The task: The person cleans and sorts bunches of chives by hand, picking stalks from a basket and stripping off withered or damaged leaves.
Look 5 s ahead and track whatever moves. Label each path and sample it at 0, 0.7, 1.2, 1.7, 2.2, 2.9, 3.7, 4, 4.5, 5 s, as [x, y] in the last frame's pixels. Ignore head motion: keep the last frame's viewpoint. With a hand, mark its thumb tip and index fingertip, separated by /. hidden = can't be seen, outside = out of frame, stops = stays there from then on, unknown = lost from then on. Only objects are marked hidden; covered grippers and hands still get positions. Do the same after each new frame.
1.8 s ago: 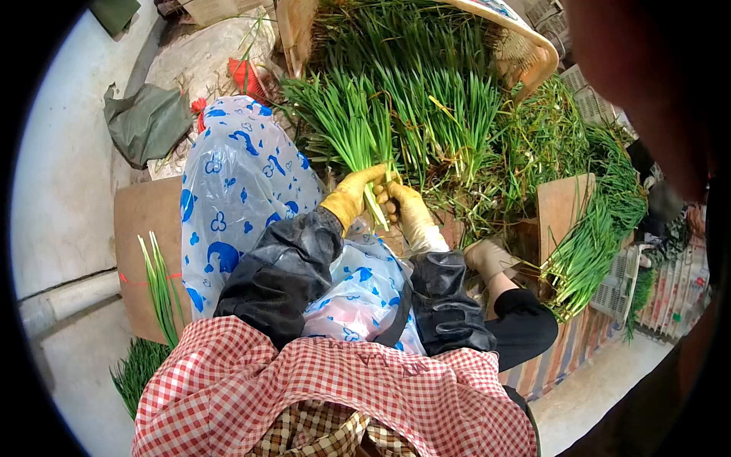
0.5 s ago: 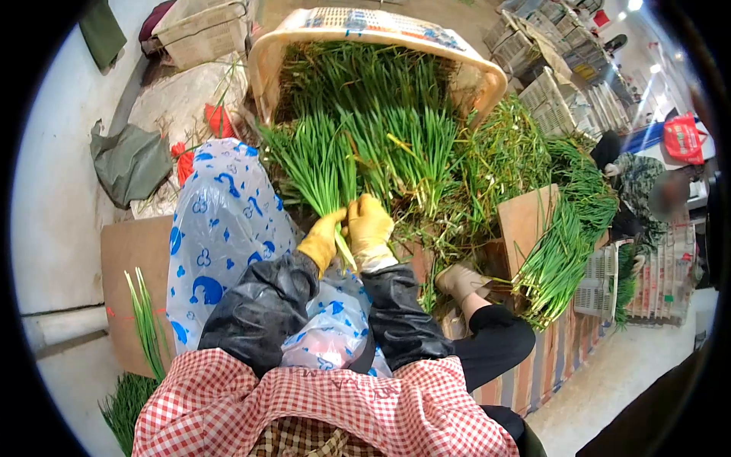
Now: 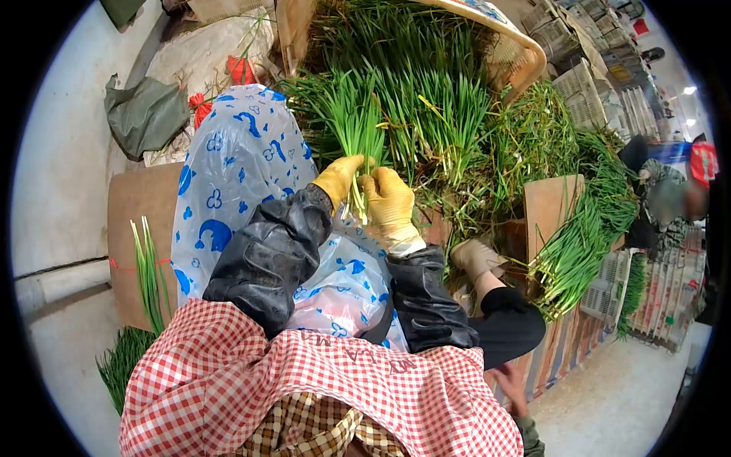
bunch of green chives: [355, 137] [346, 134] [358, 137] [354, 152] [337, 141] [354, 142] [323, 108] [321, 117] [331, 115] [342, 124]
chive stalk: hidden hidden hidden hidden hidden hidden [363, 134] [363, 134] [393, 140] [379, 158]
left hand: [365, 157]/[369, 168] [358, 145]/[366, 148] [369, 158]/[374, 164] [366, 180]/[366, 188] [334, 164]/[352, 165] [365, 165]/[371, 169] [348, 113]/[348, 117] [345, 120]/[347, 123] [355, 133]/[356, 138] [368, 141]/[370, 143]
right hand: [367, 178]/[373, 181] [453, 220]/[462, 225] [366, 184]/[366, 176] [368, 175]/[364, 176] [475, 175]/[478, 173] [396, 142]/[388, 151] [370, 164]/[374, 168] [374, 164]/[379, 172] [413, 139]/[406, 143] [424, 160]/[416, 157]

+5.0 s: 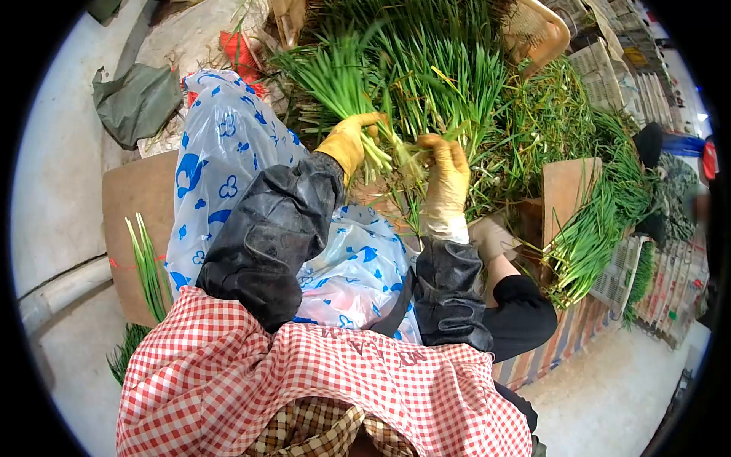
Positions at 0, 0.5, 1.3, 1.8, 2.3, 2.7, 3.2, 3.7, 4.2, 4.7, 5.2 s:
bunch of green chives: [346, 97] [343, 98] [355, 134] [347, 127] [354, 133] [354, 121] [352, 118] [360, 115] [352, 115] [357, 121] [360, 126]
chive stalk: hidden hidden hidden [419, 117] [384, 125] hidden hidden hidden hidden hidden hidden
left hand: [376, 116]/[379, 118] [369, 112]/[369, 116] [379, 168]/[380, 169] [369, 153]/[381, 152] [378, 160]/[381, 161] [374, 151]/[387, 154] [373, 166]/[380, 166] [374, 145]/[387, 145] [372, 139]/[377, 145] [378, 147]/[386, 148] [382, 163]/[388, 156]
right hand: [441, 140]/[432, 137] [466, 166]/[469, 164] [392, 131]/[391, 134] [438, 120]/[431, 124] [391, 136]/[390, 144] [403, 141]/[402, 145] [386, 149]/[392, 147] [394, 154]/[391, 152] [370, 200]/[375, 195] [399, 176]/[393, 175] [454, 159]/[440, 159]

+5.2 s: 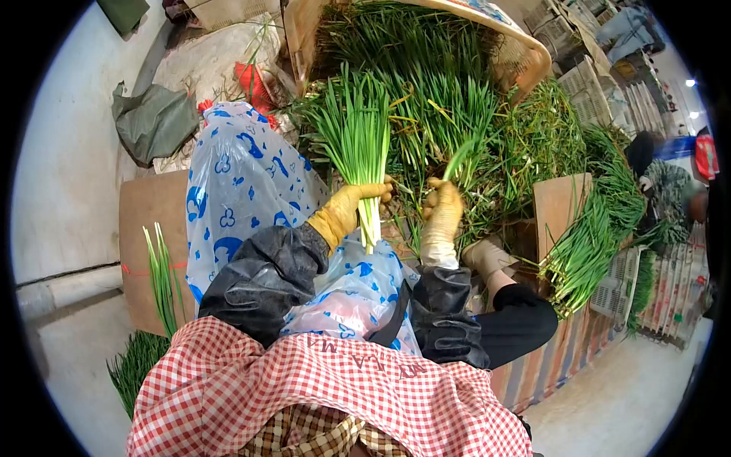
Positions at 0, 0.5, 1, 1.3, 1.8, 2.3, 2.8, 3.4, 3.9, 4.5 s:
bunch of green chives: [362, 154] [377, 157] [369, 150] [365, 149] [376, 150] [387, 153] [382, 148] [367, 144] stops
chive stalk: [456, 162] [409, 157] hidden hidden hidden hidden hidden hidden hidden hidden
left hand: [382, 187]/[387, 181] [389, 202]/[390, 196] [389, 189]/[398, 184] [387, 190]/[394, 180] [391, 190]/[400, 197] [397, 199]/[408, 207] [393, 189]/[411, 200] [382, 166]/[400, 176] [381, 167]/[396, 175] [379, 175]/[390, 176]
right hand: [446, 181]/[434, 182] [397, 189]/[391, 188] [382, 209]/[372, 209] [426, 171]/[421, 174] [431, 119]/[424, 112] [441, 82]/[440, 90] [469, 96]/[449, 101] [491, 129]/[475, 133] [492, 165]/[481, 159] [510, 178]/[499, 166]

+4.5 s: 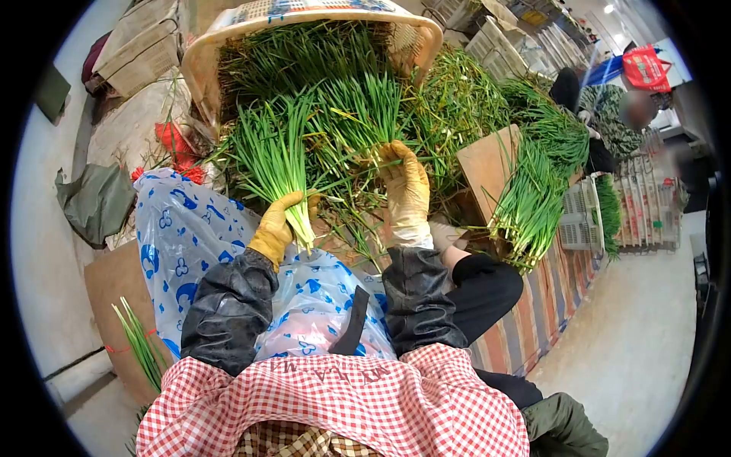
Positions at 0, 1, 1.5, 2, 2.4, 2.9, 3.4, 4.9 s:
bunch of green chives: [282, 169] [283, 169] [294, 167] [265, 164] [282, 153] [364, 163] [348, 157] [333, 153]
left hand: [299, 193]/[310, 191] [309, 197]/[315, 193] [309, 199]/[311, 194] [287, 185]/[300, 188] [308, 190]/[303, 171] [308, 205]/[307, 176] [348, 235]/[366, 236] [324, 217]/[342, 218]
right hand: [412, 154]/[400, 147] [356, 160]/[349, 166] [321, 171]/[328, 178] [316, 195]/[315, 191] [375, 197]/[354, 201] [368, 174]/[335, 166] [338, 182]/[318, 162] [332, 162]/[300, 171]

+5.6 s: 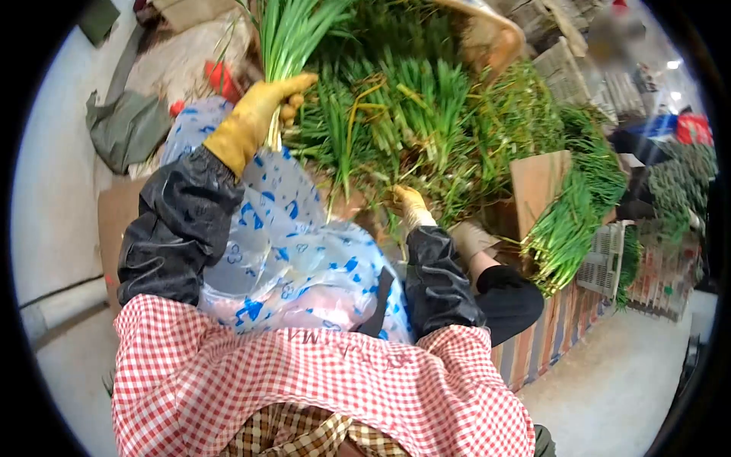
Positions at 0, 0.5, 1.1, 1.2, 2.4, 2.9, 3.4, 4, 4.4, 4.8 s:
bunch of green chives: [283, 51] [260, 57] [318, 77] [324, 78] [310, 74] [351, 100] [324, 76] [306, 80] [320, 92] [312, 101]
chive stalk: [342, 154] [331, 131] [369, 92] [368, 100] [313, 132] [341, 148] hidden hidden hidden hidden
chive stalk: hidden hidden hidden hidden hidden [442, 98] [393, 102] hidden hidden hidden
chive stalk: hidden hidden hidden hidden hidden hidden hidden [385, 200] [385, 200] [378, 169]
left hand: [307, 80]/[313, 88] [289, 61]/[301, 64] [344, 116]/[345, 133] [347, 118]/[347, 132] [335, 104]/[345, 112] [356, 144]/[360, 149] [351, 116]/[345, 110] [329, 92]/[333, 96] [343, 111]/[346, 109] [337, 118]/[340, 117]
right hand: [393, 186]/[388, 190] [337, 189]/[343, 190] [373, 163]/[368, 169] [361, 168]/[361, 173] [362, 167]/[354, 170] [422, 132]/[428, 134] [396, 143]/[386, 152] [401, 199]/[405, 199] [385, 211]/[394, 210] [380, 201]/[388, 199]

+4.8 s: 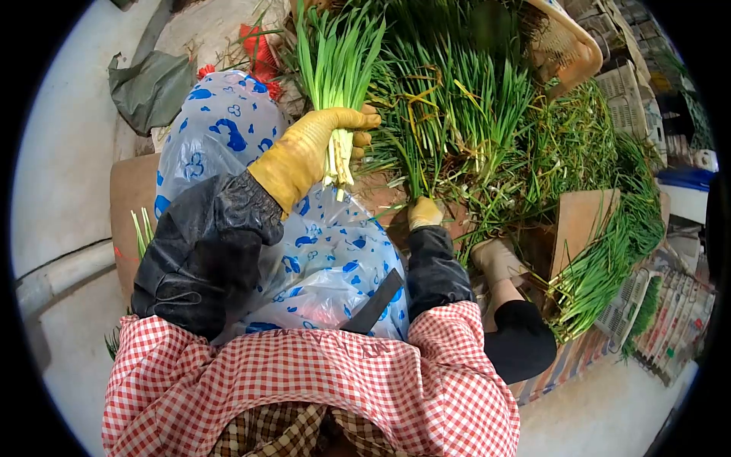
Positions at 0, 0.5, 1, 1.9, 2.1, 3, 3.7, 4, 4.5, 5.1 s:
bunch of green chives: [338, 91] [370, 137] [344, 132] [333, 131] [330, 129] [345, 138] [342, 120] [303, 87] [311, 100] [342, 111]
chive stalk: [416, 166] [419, 164] [381, 179] hidden hidden hidden hidden hidden hidden hidden
chive stalk: hidden hidden hidden [383, 141] [401, 173] hidden hidden hidden hidden hidden
left hand: [367, 118]/[373, 114] [402, 182]/[402, 193] [368, 180]/[372, 183] [359, 171]/[359, 168] [358, 165]/[357, 163] [371, 170]/[372, 165] [380, 172]/[384, 175] [348, 126]/[363, 132] [345, 123]/[359, 126] [369, 149]/[372, 155]
right hand: [411, 200]/[421, 200] [410, 195]/[400, 195] [474, 200]/[461, 194] [376, 160]/[373, 165] [421, 150]/[413, 158] [445, 180]/[448, 182] [371, 203]/[380, 202] [398, 224]/[411, 210] [454, 207]/[457, 195] [427, 182]/[433, 187]

